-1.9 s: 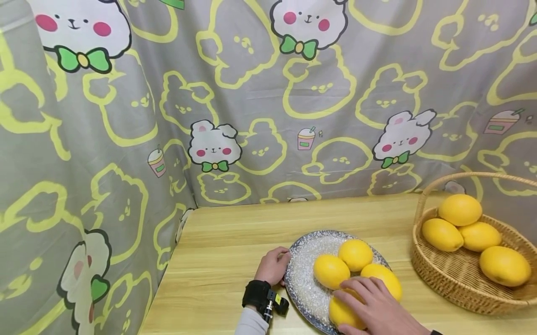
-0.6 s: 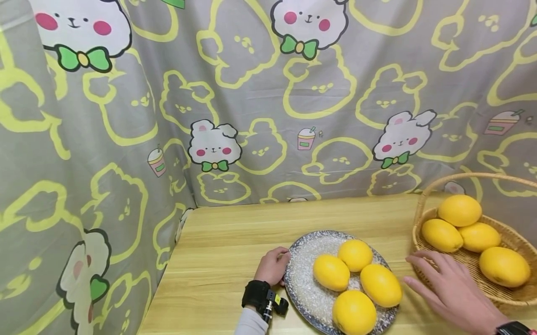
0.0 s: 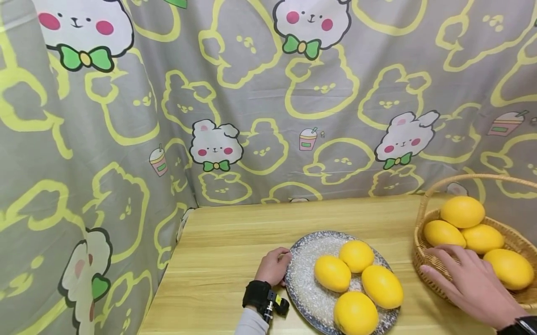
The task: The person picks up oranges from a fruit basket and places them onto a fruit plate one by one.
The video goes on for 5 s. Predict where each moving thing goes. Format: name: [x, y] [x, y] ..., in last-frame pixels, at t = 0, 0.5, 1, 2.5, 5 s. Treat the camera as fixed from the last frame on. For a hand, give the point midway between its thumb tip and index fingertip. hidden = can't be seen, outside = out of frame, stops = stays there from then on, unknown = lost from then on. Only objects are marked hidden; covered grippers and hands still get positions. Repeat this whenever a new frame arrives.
right hand: [430, 261] [440, 257] [450, 250] [472, 214] unknown

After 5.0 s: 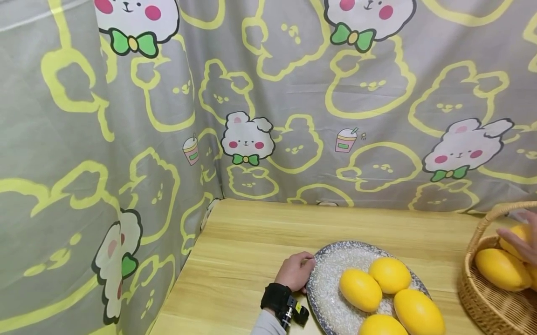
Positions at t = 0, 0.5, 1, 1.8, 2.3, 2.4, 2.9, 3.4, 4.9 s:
yellow oval orange: [520, 241] [521, 242] [521, 243] [520, 246] [521, 250] [521, 249] [520, 249] [519, 248] [526, 258]

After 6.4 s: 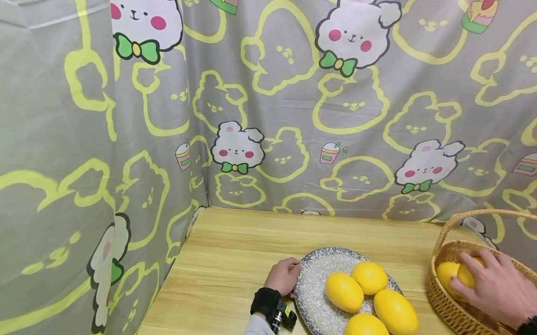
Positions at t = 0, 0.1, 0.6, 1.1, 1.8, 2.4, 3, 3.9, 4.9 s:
yellow oval orange: [475, 273] [473, 273] [468, 277] [460, 282] [439, 287] [425, 299] [403, 314] [393, 317] [383, 323]
yellow oval orange: [366, 329] [366, 329] [366, 329] [366, 329] [366, 329] [366, 329] [366, 329] [366, 329] [346, 325]
right hand: [461, 270] [458, 271] [454, 273] [446, 279] [423, 291] [408, 302] [387, 320] [377, 325] [368, 334]

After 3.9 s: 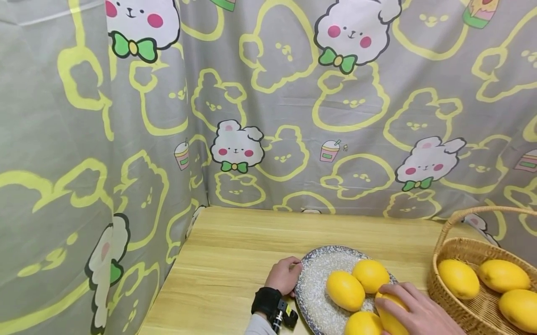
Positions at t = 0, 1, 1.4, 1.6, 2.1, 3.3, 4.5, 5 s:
yellow oval orange: [395, 315] [384, 322] [382, 323] [381, 323] [378, 325] stops
yellow oval orange: [364, 328] [347, 324] [344, 324] [341, 323] stops
right hand: [378, 324] [370, 333] [366, 331] [364, 327] [361, 331] [360, 325] stops

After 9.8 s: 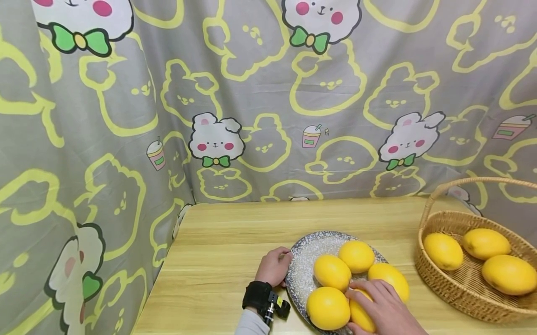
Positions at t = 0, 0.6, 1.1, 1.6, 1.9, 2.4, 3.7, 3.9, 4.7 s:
right hand: [349, 312] [349, 312] [349, 311] [348, 311] [350, 310] [368, 298] [436, 257] [446, 256] [447, 247]

